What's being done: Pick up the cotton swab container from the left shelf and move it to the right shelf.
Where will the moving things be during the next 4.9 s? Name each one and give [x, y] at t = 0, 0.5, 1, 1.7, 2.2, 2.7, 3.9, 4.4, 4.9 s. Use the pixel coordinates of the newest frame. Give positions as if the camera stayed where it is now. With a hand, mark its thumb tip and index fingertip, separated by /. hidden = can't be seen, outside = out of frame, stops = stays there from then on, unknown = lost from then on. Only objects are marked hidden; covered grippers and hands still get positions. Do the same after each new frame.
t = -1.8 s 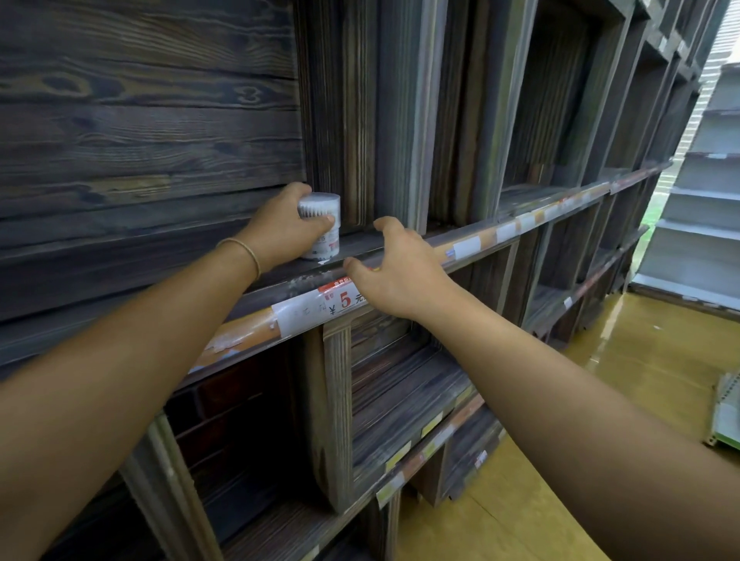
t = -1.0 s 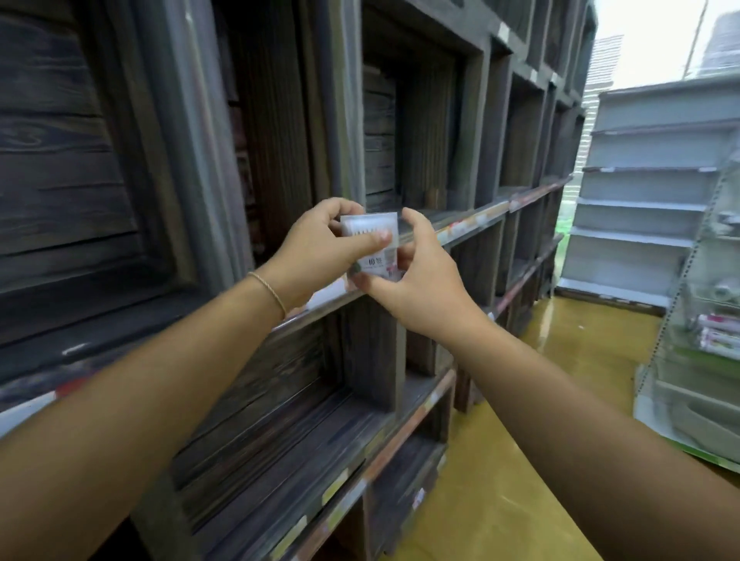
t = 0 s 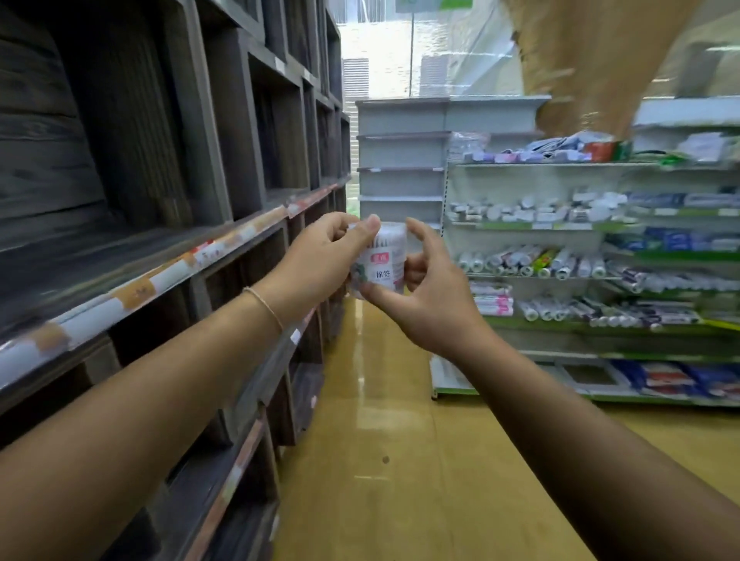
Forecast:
round cotton swab container with pink label: [380, 256] [406, 223] [424, 216] [448, 195] [448, 191] [448, 187] [466, 187] [454, 191] [452, 194]
left hand: [376, 215]/[373, 231] [405, 205]/[403, 200] [425, 201]/[422, 197] [449, 183]/[446, 182] [449, 181]/[447, 182] [449, 179]/[447, 180] [469, 183]/[463, 179] [457, 189]/[450, 183] [454, 192]/[448, 188]
right hand: [362, 283]/[403, 218] [394, 238]/[429, 197] [414, 226]/[440, 196] [442, 203]/[458, 182] [443, 198]/[457, 180] [443, 193]/[457, 178] [468, 195]/[473, 177] [463, 197]/[462, 191] [455, 206]/[455, 204]

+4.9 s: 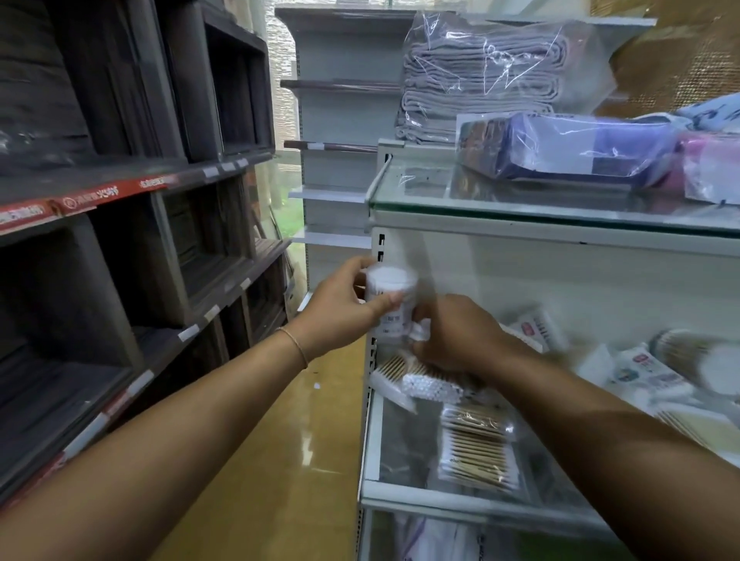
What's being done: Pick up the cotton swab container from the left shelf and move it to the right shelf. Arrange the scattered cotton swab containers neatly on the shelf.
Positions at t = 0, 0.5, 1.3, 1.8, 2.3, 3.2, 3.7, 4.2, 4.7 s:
round cotton swab container with pink label: [391, 301] [419, 300] [414, 329] stops
flat cotton swab packet with printed label: [421, 331] [462, 342] [472, 354] [474, 347] [470, 345] [470, 338] [524, 311] [653, 294] outside
clear packet of wooden cotton swabs: [434, 382] [434, 382] [434, 382] [434, 382] [434, 382] [453, 389] [448, 356] [545, 325] outside
left hand: [401, 294]/[383, 263] [430, 289]/[411, 262] [422, 325]/[408, 296] [428, 329]/[410, 295] [432, 336]/[408, 304] [470, 380]/[448, 363] [458, 367]/[427, 324] [560, 328]/[512, 280] outside
right hand: [407, 344]/[409, 328] [466, 354]/[450, 330] [476, 365]/[454, 336] [476, 356]/[462, 322] [464, 360]/[469, 315] [466, 355]/[465, 312] [510, 325]/[518, 305] [626, 302]/[618, 284] outside

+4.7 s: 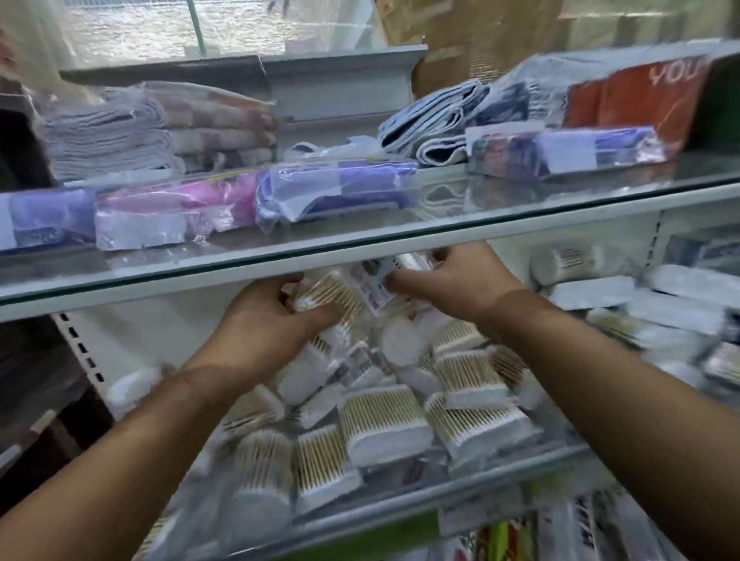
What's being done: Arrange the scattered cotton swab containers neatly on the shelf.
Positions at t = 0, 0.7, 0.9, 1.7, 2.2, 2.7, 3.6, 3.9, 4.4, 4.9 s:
flat cotton swab packet with printed label: [387, 279] [507, 258] [513, 259] [509, 287] [488, 274] [485, 291] stops
clear packet of wooden cotton swabs: [327, 303] [466, 261] [475, 259] [477, 280] [459, 283] [466, 295] stops
flat packets of wooden cotton swabs: [132, 540] [132, 540] [132, 540] [132, 540] [132, 540] [132, 540] [171, 505] [180, 477] [175, 377] [297, 319]
bunch of bagged cotton swabs: hidden hidden hidden hidden hidden hidden [193, 450] [197, 437] [232, 329] [356, 288]
left hand: [344, 302]/[321, 278] [492, 254]/[470, 255] [500, 258]/[471, 271] [507, 271]/[471, 269] [463, 257]/[456, 268] [281, 301]/[292, 292] [193, 539]/[176, 422] [188, 502]/[174, 407] [182, 397]/[167, 342] [312, 346]/[307, 307]
right hand: [389, 282]/[399, 264] [512, 260]/[535, 242] [498, 267]/[529, 248] [506, 283]/[515, 251] [476, 260]/[483, 245] [301, 311]/[303, 281] [189, 483]/[172, 435] [197, 463]/[194, 425] [217, 364]/[230, 321] [332, 310]/[341, 286]

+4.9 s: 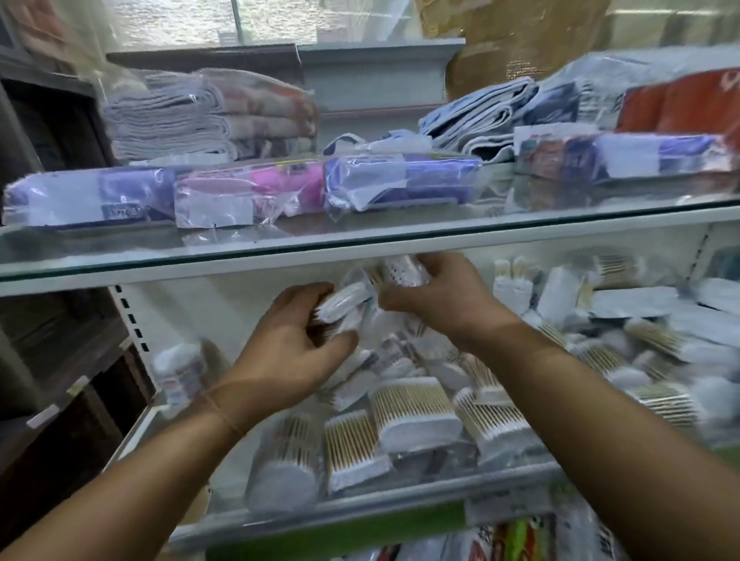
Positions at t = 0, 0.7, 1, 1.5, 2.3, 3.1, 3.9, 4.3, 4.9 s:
flat packets of wooden cotton swabs: [342, 305] [556, 257] [576, 254] [559, 259] [535, 270] hidden [477, 280] stops
bunch of bagged cotton swabs: [399, 280] [594, 263] [625, 257] [599, 255] [587, 256] stops
round clear cotton swab container: [613, 272] [613, 272] [613, 272] [613, 272] [613, 272] [613, 272] [616, 253] [612, 253] [717, 231]
left hand: [357, 332]/[350, 295] [538, 247]/[523, 257] [560, 244]/[549, 230] [579, 262]/[531, 236] [549, 288]/[518, 260] [584, 294]/[555, 237] [674, 313]/[649, 290] [658, 315]/[648, 281] [665, 321]/[645, 290]
right hand: [376, 299]/[384, 277] [580, 228]/[602, 218] [606, 220]/[616, 214] [585, 218]/[606, 228] [579, 244]/[590, 236] [673, 221]/[655, 237] [620, 279]/[628, 229] [623, 279]/[627, 237] [702, 230]/[726, 241]

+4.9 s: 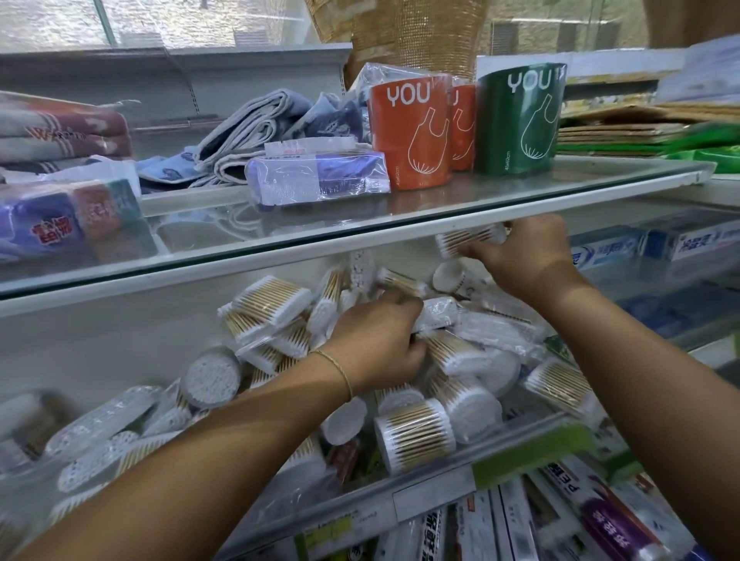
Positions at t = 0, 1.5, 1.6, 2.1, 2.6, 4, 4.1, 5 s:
round clear cotton swab container: [471, 241] outside outside outside outside stops
round white-topped cotton swab container: [21, 430] [21, 430] [21, 430] [21, 430] [21, 430] [21, 430] [21, 430] outside
left hand: [427, 336]/[421, 304] outside outside outside outside outside outside outside
right hand: [458, 240]/[482, 249] outside outside outside outside outside outside outside

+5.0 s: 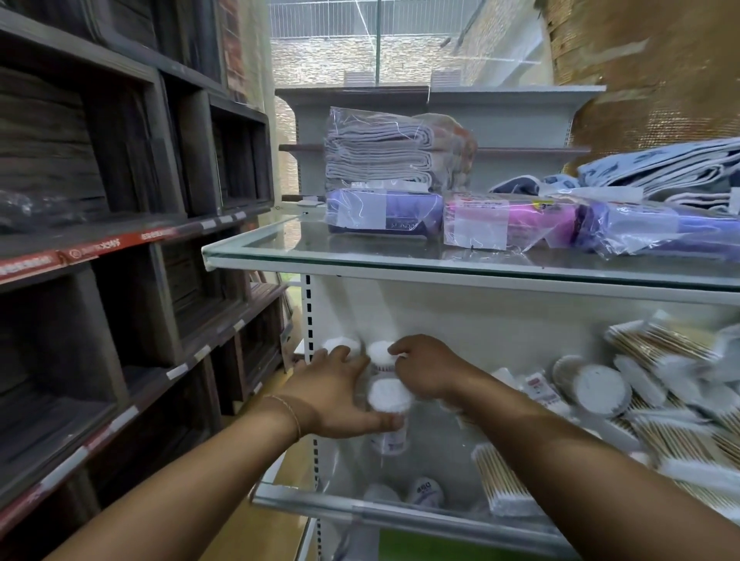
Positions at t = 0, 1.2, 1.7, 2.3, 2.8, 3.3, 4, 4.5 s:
round tub of wooden cotton swabs: [390, 414] hidden [375, 399] stops
round cotton swab container with white lid: [592, 385] [592, 385] [555, 389] [575, 393] [565, 338] [460, 357] [421, 374] hidden
left hand: [402, 420]/[375, 360] [464, 399]/[433, 334] [587, 396]/[558, 345] [629, 402]/[565, 346] [541, 371]/[528, 318] [407, 355]/[412, 322] [404, 364]/[406, 352] [475, 423]/[473, 384]
right hand: [397, 359]/[390, 348] [460, 336]/[463, 327] [572, 379]/[568, 351] [588, 389]/[580, 357] [553, 340]/[555, 290] [441, 341]/[448, 319] [408, 367]/[417, 347] [458, 427]/[459, 369]

